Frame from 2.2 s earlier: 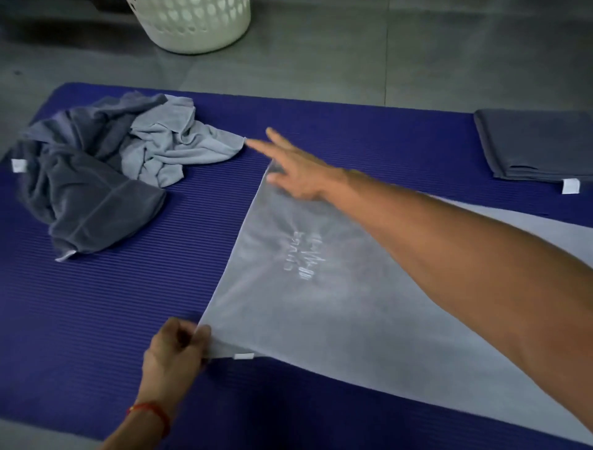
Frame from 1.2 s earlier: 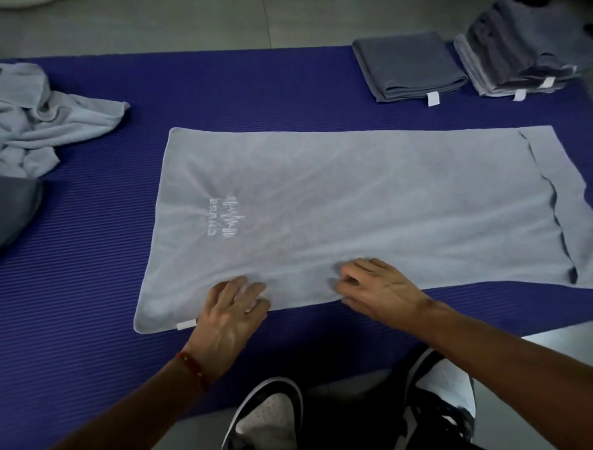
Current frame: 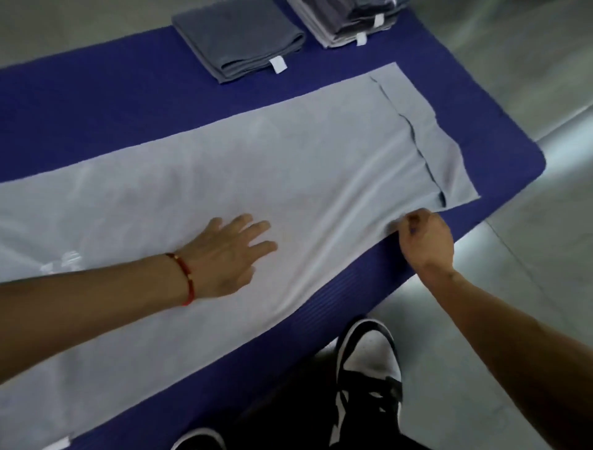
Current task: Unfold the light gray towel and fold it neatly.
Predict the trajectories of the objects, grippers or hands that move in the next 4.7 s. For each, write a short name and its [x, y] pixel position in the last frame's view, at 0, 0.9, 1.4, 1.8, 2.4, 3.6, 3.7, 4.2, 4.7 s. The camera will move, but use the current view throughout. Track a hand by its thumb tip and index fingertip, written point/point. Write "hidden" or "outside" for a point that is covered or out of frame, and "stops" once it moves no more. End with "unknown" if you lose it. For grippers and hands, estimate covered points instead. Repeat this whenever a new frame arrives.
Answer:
light gray towel: [232, 209] [284, 202] [298, 183] [303, 176] [285, 186] [210, 243] [213, 244] [222, 215] [308, 198]
left hand: [254, 262]/[276, 236] [300, 164]/[301, 137] [279, 134]/[275, 111] [279, 136]/[274, 112] [275, 138]/[271, 109] outside outside outside [222, 87]/[229, 88]
right hand: [406, 217]/[406, 226] [467, 205]/[470, 218] [382, 92]/[370, 71] [372, 74]/[370, 63] [437, 207]/[457, 187] outside/[12, 434] outside/[12, 437] [189, 269]/[197, 270] [400, 209]/[401, 215]

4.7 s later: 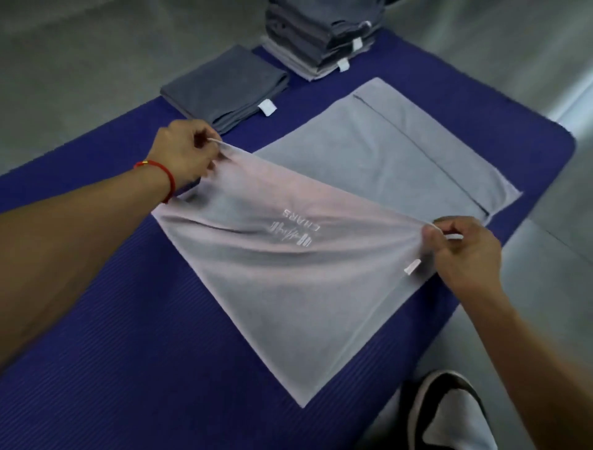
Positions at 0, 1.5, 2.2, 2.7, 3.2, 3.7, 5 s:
light gray towel: [324, 237] [373, 199] [259, 62] outside outside [50, 298] [172, 325]
left hand: [213, 144]/[220, 143] [383, 39]/[389, 36] outside unknown
right hand: [429, 227]/[431, 233] [512, 180]/[514, 185] outside outside outside [232, 247]/[232, 247] [149, 164]/[156, 165]

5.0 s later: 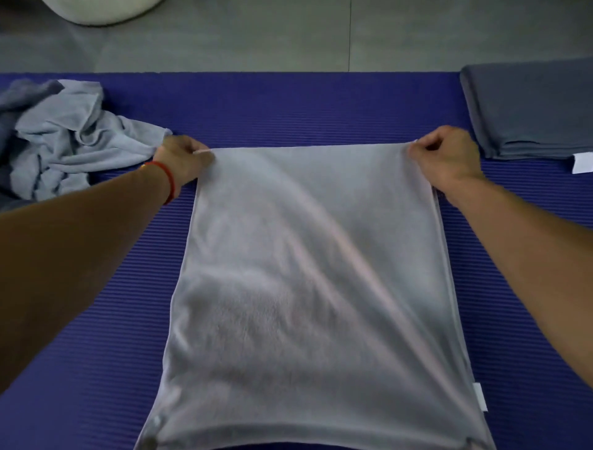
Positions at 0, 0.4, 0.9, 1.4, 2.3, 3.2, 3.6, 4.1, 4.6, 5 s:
light gray towel: [315, 297] [322, 278] [317, 272] [311, 285] [310, 292] [312, 255] [313, 322] [315, 340] [314, 331] [322, 321]
left hand: [213, 154]/[209, 157] [205, 127]/[194, 128] [250, 391]/[266, 344] [189, 429]/[205, 394] [170, 420]/[194, 394] [169, 293]/[181, 281] [163, 341]/[163, 345] [169, 291]/[166, 295] [193, 288]/[183, 259] [315, 364]/[339, 329]
right hand: [412, 145]/[415, 148] [441, 132]/[442, 124] [367, 372]/[356, 318] [444, 433]/[436, 389] [466, 419]/[449, 416] [465, 300]/[457, 282] [488, 361]/[495, 374] [470, 287]/[478, 303] [447, 269]/[467, 292] [441, 287]/[458, 303]

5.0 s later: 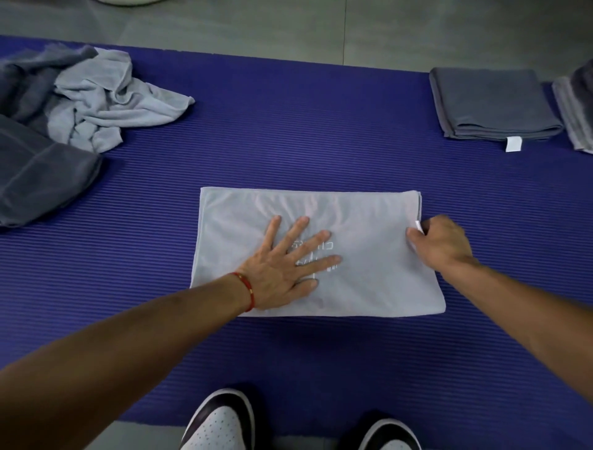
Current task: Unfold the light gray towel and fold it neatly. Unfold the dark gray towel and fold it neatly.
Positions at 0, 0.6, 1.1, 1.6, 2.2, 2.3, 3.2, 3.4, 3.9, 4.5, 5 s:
light gray towel: [320, 252] [320, 251] [258, 245] [259, 251] [255, 253] [254, 250] [328, 234] [367, 232] [478, 150] [498, 95] [498, 95]
left hand: [316, 278]/[335, 251] [338, 260]/[349, 222] [228, 212]/[238, 208] [213, 209]/[205, 207] [235, 211]/[253, 184] [235, 211]/[246, 191] [284, 236]/[289, 208] [324, 230]/[339, 177] [471, 152]/[483, 98] [400, 202]/[407, 186] [253, 268]/[274, 244]
right hand: [410, 228]/[423, 241] [404, 221]/[410, 221] [273, 246]/[256, 211] [289, 252]/[279, 205] [290, 271]/[309, 258] [293, 273]/[308, 258] [367, 254]/[376, 255] [433, 242]/[456, 213] [564, 149]/[575, 121] [470, 184]/[479, 164] [357, 267]/[335, 237]

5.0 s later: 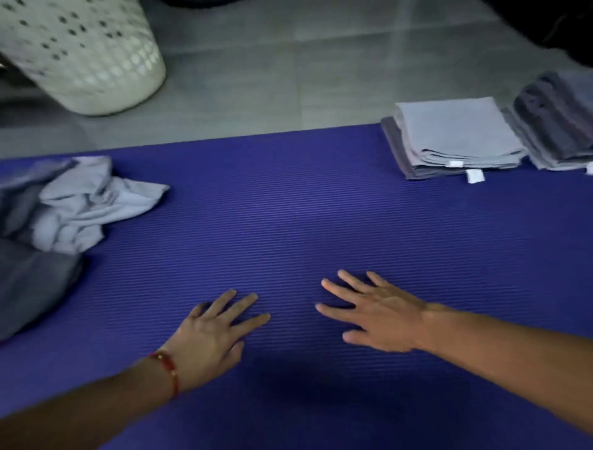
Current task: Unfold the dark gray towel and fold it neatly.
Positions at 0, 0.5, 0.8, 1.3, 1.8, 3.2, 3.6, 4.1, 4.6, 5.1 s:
dark gray towel: [8, 274] [8, 274] outside [39, 348] [238, 331] [293, 353] [305, 356] [316, 346] [323, 346] [423, 336]
left hand: [237, 346]/[258, 315] [42, 307]/[41, 269] [39, 285]/[45, 275] [156, 382]/[161, 366] [197, 315]/[203, 302] [394, 367]/[414, 344] [388, 333]/[383, 325] [334, 288]/[333, 274] [333, 279]/[314, 276] [413, 237]/[404, 210]
right hand: [342, 331]/[316, 302] [129, 367]/[137, 332] [129, 349]/[138, 329] [128, 329]/[117, 317] [384, 334]/[364, 334] outside/[488, 441] [526, 419]/[540, 432] [509, 360]/[518, 372] [542, 366]/[529, 376] outside

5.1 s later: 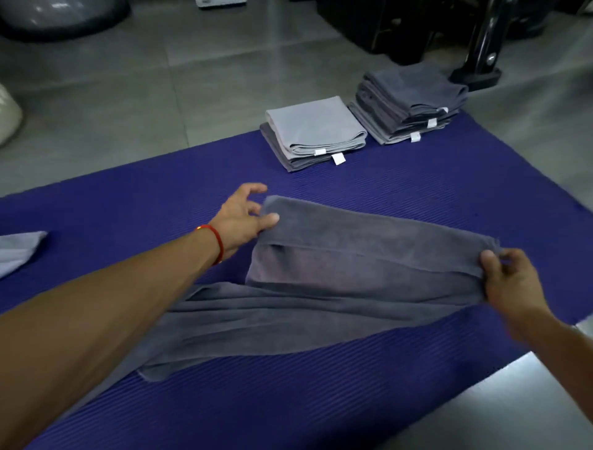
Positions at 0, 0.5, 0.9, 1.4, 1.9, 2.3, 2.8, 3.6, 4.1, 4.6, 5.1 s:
dark gray towel: [306, 292] [313, 285] [408, 227] [405, 229] [399, 227] [365, 276] [329, 284] [283, 335] [242, 308] [224, 324] [171, 332]
left hand: [277, 216]/[268, 197] [294, 196]/[299, 195] [433, 105]/[437, 101] [376, 218]/[364, 203] [250, 265]/[253, 271] [211, 392]/[203, 362] [193, 422]/[185, 425] outside/[180, 449] [111, 414]/[108, 413] [123, 449]/[102, 425] outside
right hand: [485, 252]/[488, 260] [484, 278]/[480, 282] outside [479, 289]/[483, 263] [339, 273]/[323, 243] [310, 375]/[297, 377] [238, 328]/[225, 335] [166, 291]/[176, 273] [161, 249]/[139, 239] [117, 251]/[110, 249] [15, 256]/[9, 254]

